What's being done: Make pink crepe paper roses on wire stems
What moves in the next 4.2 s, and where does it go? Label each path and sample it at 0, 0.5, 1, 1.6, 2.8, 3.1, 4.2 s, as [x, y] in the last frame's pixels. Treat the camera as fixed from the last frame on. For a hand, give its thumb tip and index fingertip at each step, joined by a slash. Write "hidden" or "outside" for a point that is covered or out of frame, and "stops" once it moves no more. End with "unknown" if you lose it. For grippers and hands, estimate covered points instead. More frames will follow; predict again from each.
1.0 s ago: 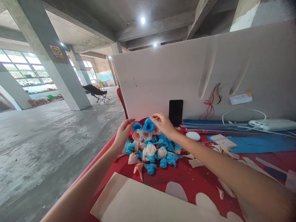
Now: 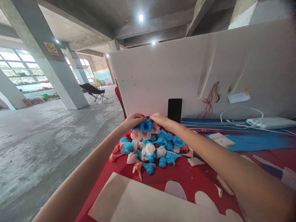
large blue crepe paper rose: [146, 126] [148, 125] [147, 123] [149, 118] [146, 121] stops
long pink crepe paper strip: [150, 204] [150, 204] [150, 204] [150, 204] [150, 204] [150, 204] outside
left hand: [146, 115]/[147, 114] [143, 115]/[145, 114] [136, 120]/[139, 125] [131, 121]/[134, 124] [138, 126]/[140, 127] outside outside
right hand: [145, 118]/[147, 118] [150, 120]/[152, 119] [147, 125]/[150, 124] [148, 115]/[150, 114] [206, 153]/[199, 152] outside unknown

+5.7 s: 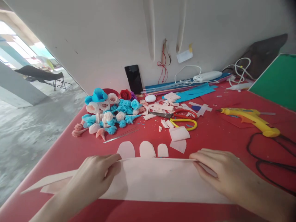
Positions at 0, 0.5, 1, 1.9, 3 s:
long pink crepe paper strip: [150, 179] [139, 176] [139, 176] [139, 176] [140, 182]
pink paper petal cutout: [179, 146] [178, 146] [194, 144] [155, 143] [145, 152]
left hand: [115, 161]/[114, 170] [141, 216]/[151, 214] [183, 215]/[181, 219] [137, 163]/[143, 153] [135, 166]/[142, 166]
right hand: [198, 161]/[192, 163] [190, 154]/[182, 149] [197, 143]/[198, 140] [160, 133]/[156, 129] [145, 144]/[139, 141]

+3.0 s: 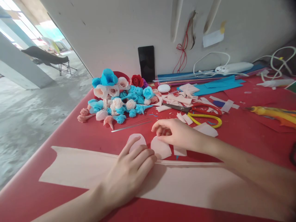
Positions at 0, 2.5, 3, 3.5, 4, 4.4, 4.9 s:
long pink crepe paper strip: [155, 180] [151, 175] [151, 176] [151, 176] [151, 176] [151, 176] [126, 166]
pink paper petal cutout: [160, 147] [143, 137] stops
scissors with red and yellow handles: [190, 111] [190, 111] [190, 111] [190, 111] [188, 110] [196, 101] [267, 100]
left hand: [149, 161]/[157, 162] [178, 198]/[195, 176] [178, 198]/[194, 178] [178, 198]/[194, 177] [156, 184]/[179, 169] [180, 155]/[187, 152] [186, 151]/[196, 152]

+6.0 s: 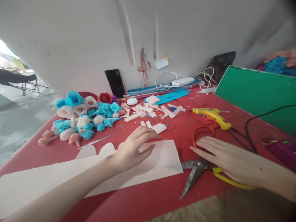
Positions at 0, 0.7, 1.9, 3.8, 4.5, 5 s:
long pink crepe paper strip: [88, 177] [91, 173] [95, 173] [93, 174] [92, 175] [95, 176]
scissors with red and yellow handles: [206, 163] [197, 163] [203, 168] hidden [175, 179] [166, 183]
left hand: [152, 146]/[159, 144] [159, 159]/[168, 157] [158, 159]/[168, 157] stops
right hand: [219, 160]/[194, 151] [205, 156]/[186, 152] [213, 162]/[195, 155] unknown

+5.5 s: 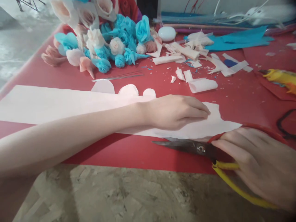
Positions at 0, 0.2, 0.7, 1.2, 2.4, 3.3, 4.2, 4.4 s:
long pink crepe paper strip: [115, 113] [115, 113] [116, 113] [115, 112] [121, 122] [120, 123] [120, 123] [123, 122]
scissors with red and yellow handles: [210, 150] [200, 148] [195, 148] [195, 148] [227, 139] [223, 139] [212, 142] [215, 143]
left hand: [197, 117]/[210, 120] [195, 117]/[211, 121] [194, 117]/[209, 123] [201, 114]/[222, 113] [163, 121]/[182, 122] [165, 126]/[183, 122] stops
right hand: [228, 158]/[209, 142] [218, 155]/[198, 140] [220, 154]/[200, 147] [217, 148]/[187, 138] [253, 134]/[221, 123] [249, 135]/[223, 130] [232, 136]/[213, 134] [230, 141]/[207, 134]

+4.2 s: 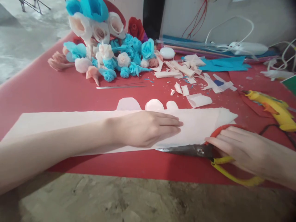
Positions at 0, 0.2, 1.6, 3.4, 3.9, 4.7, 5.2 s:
long pink crepe paper strip: [123, 131] [126, 130] [128, 130] [135, 129] [135, 129] [137, 130] [138, 130]
scissors with red and yellow handles: [208, 152] [210, 153] [199, 154] hidden hidden [176, 158] [171, 154]
left hand: [165, 135]/[181, 133] [166, 135]/[181, 133] [165, 134]/[180, 133] [162, 130]/[181, 135] [163, 131]/[180, 133] [162, 131]/[180, 134] [167, 133]/[190, 126]
right hand: [224, 147]/[208, 145] [223, 151]/[203, 145] [213, 155]/[194, 148] unknown

